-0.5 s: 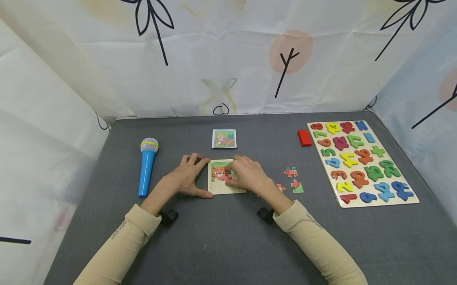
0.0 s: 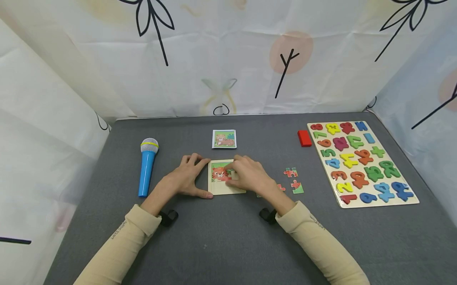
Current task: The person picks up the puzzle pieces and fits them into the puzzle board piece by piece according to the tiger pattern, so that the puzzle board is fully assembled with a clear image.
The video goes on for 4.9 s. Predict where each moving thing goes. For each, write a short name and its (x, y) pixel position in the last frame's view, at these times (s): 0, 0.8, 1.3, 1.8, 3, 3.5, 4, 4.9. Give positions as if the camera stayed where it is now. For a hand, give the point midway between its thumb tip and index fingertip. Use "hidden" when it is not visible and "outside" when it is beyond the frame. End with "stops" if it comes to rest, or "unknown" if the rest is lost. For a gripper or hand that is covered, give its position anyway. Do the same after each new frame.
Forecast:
orange and teal puzzle piece: (291, 173) (291, 173) (291, 173) (291, 172) (283, 169) (267, 171) (246, 172) (235, 176)
right hand: (224, 178) (255, 171) (279, 172) (286, 174) (278, 169) (261, 172) (240, 174) (228, 178)

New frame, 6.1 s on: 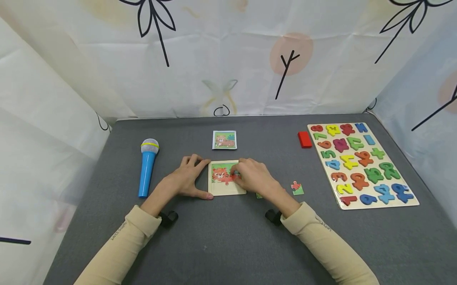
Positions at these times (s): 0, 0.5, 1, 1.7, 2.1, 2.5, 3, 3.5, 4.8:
green corner puzzle piece with tiger paw: (260, 196) (260, 196) (260, 196) (262, 191) (261, 191) (261, 191) (256, 191) (242, 188) (215, 187)
right hand: (232, 178) (239, 177) (252, 186) (256, 195) (255, 195) (255, 195) (250, 194) (237, 192) (211, 190)

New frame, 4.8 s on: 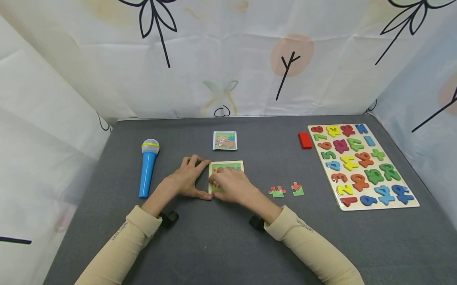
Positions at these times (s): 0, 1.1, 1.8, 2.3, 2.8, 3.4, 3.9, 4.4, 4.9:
orange and green edge puzzle piece: (277, 192) (277, 192) hidden hidden (277, 191) (277, 191) (277, 191) (277, 191) (266, 188)
right hand: (211, 191) (216, 188) (236, 185) (259, 187) (273, 193) (272, 195) (271, 195) (271, 194) (261, 190)

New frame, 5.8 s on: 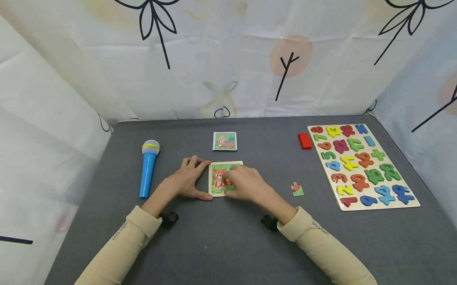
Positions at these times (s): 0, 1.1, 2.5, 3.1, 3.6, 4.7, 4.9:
right hand: (224, 188) (222, 189) (260, 185) (283, 188) (290, 191) stops

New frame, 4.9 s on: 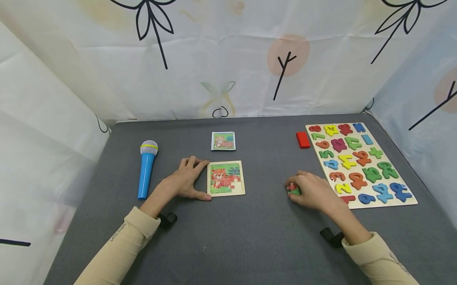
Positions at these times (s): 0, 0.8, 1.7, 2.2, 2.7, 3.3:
orange and green corner puzzle piece: (293, 188) (268, 185) (237, 185) stops
right hand: (286, 193) (261, 188) (231, 188) (230, 189) (232, 190) (237, 186)

